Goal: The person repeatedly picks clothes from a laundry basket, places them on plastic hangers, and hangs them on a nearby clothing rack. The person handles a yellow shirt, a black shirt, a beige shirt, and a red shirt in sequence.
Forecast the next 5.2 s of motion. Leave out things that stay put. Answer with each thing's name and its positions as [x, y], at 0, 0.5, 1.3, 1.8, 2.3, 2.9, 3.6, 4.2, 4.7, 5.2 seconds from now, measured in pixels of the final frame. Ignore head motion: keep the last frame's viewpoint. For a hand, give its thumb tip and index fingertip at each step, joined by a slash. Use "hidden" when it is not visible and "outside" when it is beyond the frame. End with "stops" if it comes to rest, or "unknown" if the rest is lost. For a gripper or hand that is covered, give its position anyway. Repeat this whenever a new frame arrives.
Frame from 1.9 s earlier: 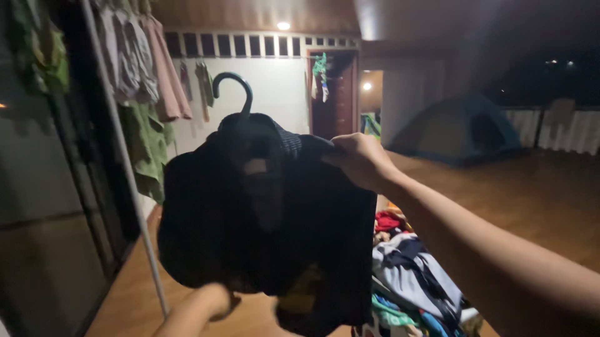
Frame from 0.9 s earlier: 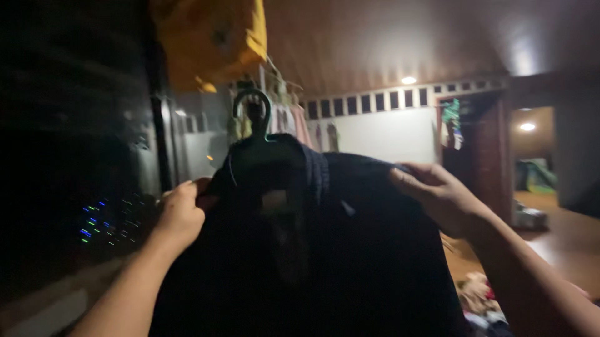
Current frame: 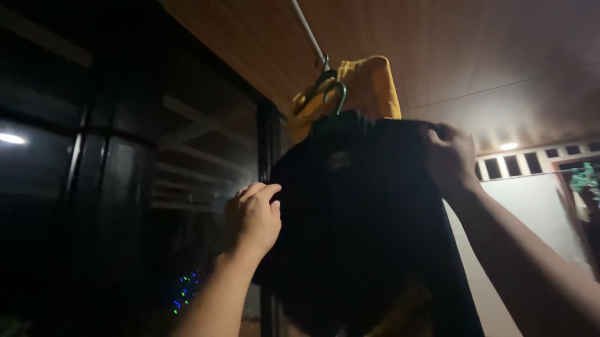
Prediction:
black shirt with yellow lettering: [356, 229] [327, 145] [318, 130] [320, 122] [320, 122] hidden hidden hidden hidden hidden
green plastic hanger: [336, 114] [317, 49] [313, 32] hidden hidden hidden hidden hidden hidden hidden
left hand: [277, 200]/[277, 186] [268, 169]/[269, 161] [256, 189]/[262, 185] [288, 192]/[292, 187] [460, 334]/[467, 318] outside unknown
right hand: [424, 127]/[422, 130] [372, 57]/[369, 64] [353, 45]/[357, 49] [368, 148]/[366, 143] outside unknown

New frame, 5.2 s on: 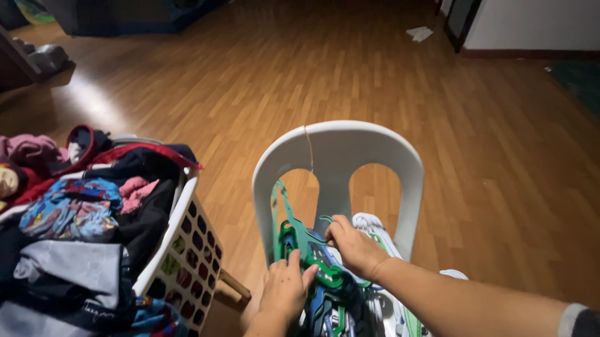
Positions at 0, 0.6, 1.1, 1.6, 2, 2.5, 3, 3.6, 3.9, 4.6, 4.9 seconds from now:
green plastic hanger: [298, 234] [295, 227] [3, 229] outside outside outside outside outside outside outside outside
light blue and navy garment: [56, 290] [56, 290] [56, 290] [56, 290] [46, 282] [50, 276] [8, 302] [30, 292] [30, 311] [119, 293] [119, 293]
cream garment with orange print: [7, 181] [7, 181] [7, 181] [7, 181] [7, 181] [7, 181] [7, 181] [7, 181] [7, 181] outside outside
left hand: [315, 268]/[297, 250] [313, 251]/[290, 216] [14, 255]/[18, 237] outside outside outside outside outside outside outside outside
right hand: [333, 244]/[330, 237] [319, 208]/[316, 196] [85, 226]/[98, 179] outside outside outside outside outside outside outside outside

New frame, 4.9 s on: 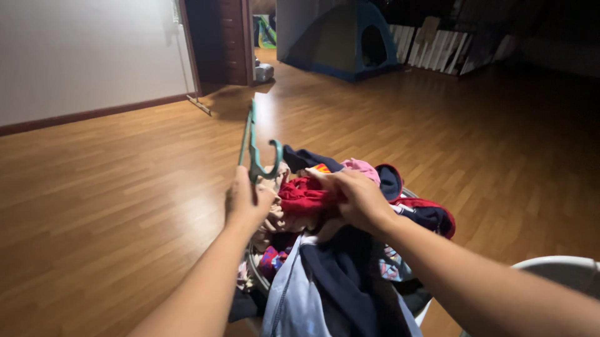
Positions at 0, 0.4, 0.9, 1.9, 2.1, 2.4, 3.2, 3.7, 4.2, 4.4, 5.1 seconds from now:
green plastic hanger: [253, 167] [269, 151] [224, 146] [306, 178] [299, 195] [281, 185] [266, 162] [325, 171] [331, 226] [241, 301] outside
beige shirt with cartoon print: [272, 206] [288, 208] [266, 206] [319, 265] [324, 253] [316, 255] [314, 255] [364, 299] outside outside outside
red garment: [306, 197] [335, 207] [297, 204] hidden hidden hidden hidden hidden [333, 234] stops
cream garment with orange print: [323, 174] [359, 185] [401, 223] outside stops
left hand: [267, 184]/[251, 179] [282, 171]/[271, 163] [231, 159]/[223, 154] [312, 199]/[300, 180] [300, 219]/[297, 198] [289, 213]/[278, 203] [285, 184]/[266, 173] [345, 200]/[338, 191] [329, 267]/[329, 233] outside/[247, 321] outside
right hand: [335, 202]/[330, 188] [377, 225]/[375, 218] [318, 208]/[306, 193] [358, 230]/[343, 206] [346, 252]/[337, 232] [336, 210]/[336, 205] [345, 187]/[341, 190] [366, 208]/[340, 170] [408, 238]/[381, 224] [440, 215]/[412, 216] outside

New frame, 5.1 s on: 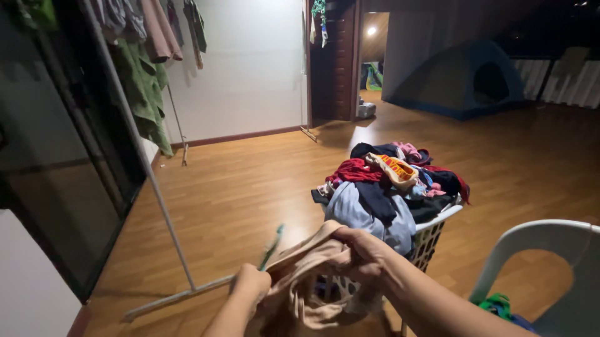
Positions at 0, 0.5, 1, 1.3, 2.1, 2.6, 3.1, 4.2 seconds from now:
green plastic hanger: [268, 257] [288, 236] [300, 215] [296, 231] [296, 213] [288, 241] [304, 247] [291, 192]
beige shirt with cartoon print: [309, 281] [325, 285] [349, 271] [349, 273] [352, 276] [338, 266] [347, 262] [375, 232]
left hand: [264, 277]/[262, 278] [293, 255]/[289, 259] [328, 228]/[319, 219] [307, 245]/[312, 248] [310, 209]/[313, 216] [301, 238]/[308, 244] [310, 224]/[325, 235] [297, 200]/[300, 215]
right hand: [333, 237]/[325, 241] [348, 246]/[339, 247] [370, 245]/[359, 247] [390, 220]/[377, 226] [368, 259]/[366, 269] [371, 231]/[362, 236] [378, 226]/[355, 233] [410, 182]/[383, 186]

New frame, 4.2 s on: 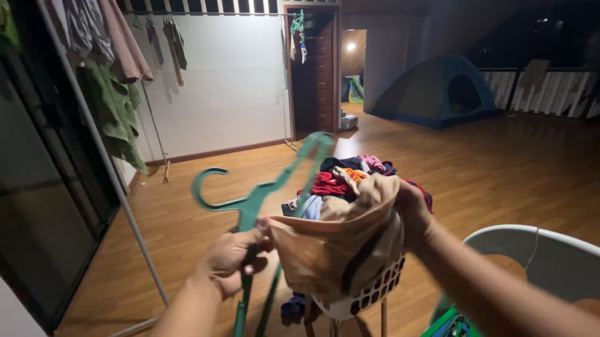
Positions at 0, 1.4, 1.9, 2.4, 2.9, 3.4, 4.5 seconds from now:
green plastic hanger: [258, 211] [263, 210] [252, 234] [240, 207] [225, 232] [231, 217] [222, 229]
beige shirt with cartoon print: [339, 245] [313, 219] [312, 243] [300, 203] [326, 267] [327, 255] [315, 249]
left hand: [265, 218]/[268, 233] [250, 227]/[261, 215] [255, 247]/[253, 246] [253, 233]/[245, 232] [219, 209]/[220, 218] [261, 189]/[259, 208] [246, 206]/[257, 208]
right hand: [367, 195]/[343, 201] [356, 216]/[351, 208] [346, 221]/[326, 199] [335, 230]/[322, 213] [334, 234]/[326, 223] [340, 192]/[329, 185] [353, 188]/[351, 193]

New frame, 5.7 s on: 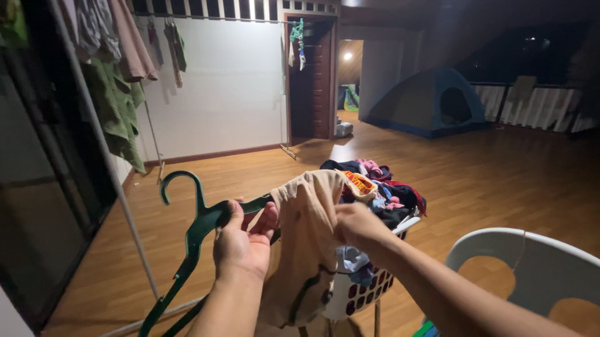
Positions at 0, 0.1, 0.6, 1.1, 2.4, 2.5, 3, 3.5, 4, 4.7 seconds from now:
green plastic hanger: [208, 229] [209, 229] [218, 239] [194, 248] [197, 242] [193, 243] [256, 159] [292, 169] [298, 168] [293, 179]
beige shirt with cartoon print: [302, 248] [301, 247] [309, 261] [292, 259] [288, 253] [291, 250] [340, 250] [341, 236] [340, 228] [323, 243]
left hand: [229, 202]/[241, 199] [229, 203]/[242, 201] [236, 219]/[249, 216] [209, 226]/[222, 224] [210, 218]/[225, 216] [209, 218]/[223, 216] [272, 206]/[264, 194] [257, 251]/[258, 238] [226, 242]/[227, 234] [217, 239]/[217, 240]
right hand: [326, 225]/[321, 233] [322, 226]/[321, 238] [319, 240]/[321, 238] [355, 204]/[350, 222] [332, 209]/[321, 212] [346, 200]/[346, 204] [328, 185]/[329, 169] [370, 188]/[363, 183] [374, 188]/[363, 173] [369, 197]/[357, 185]

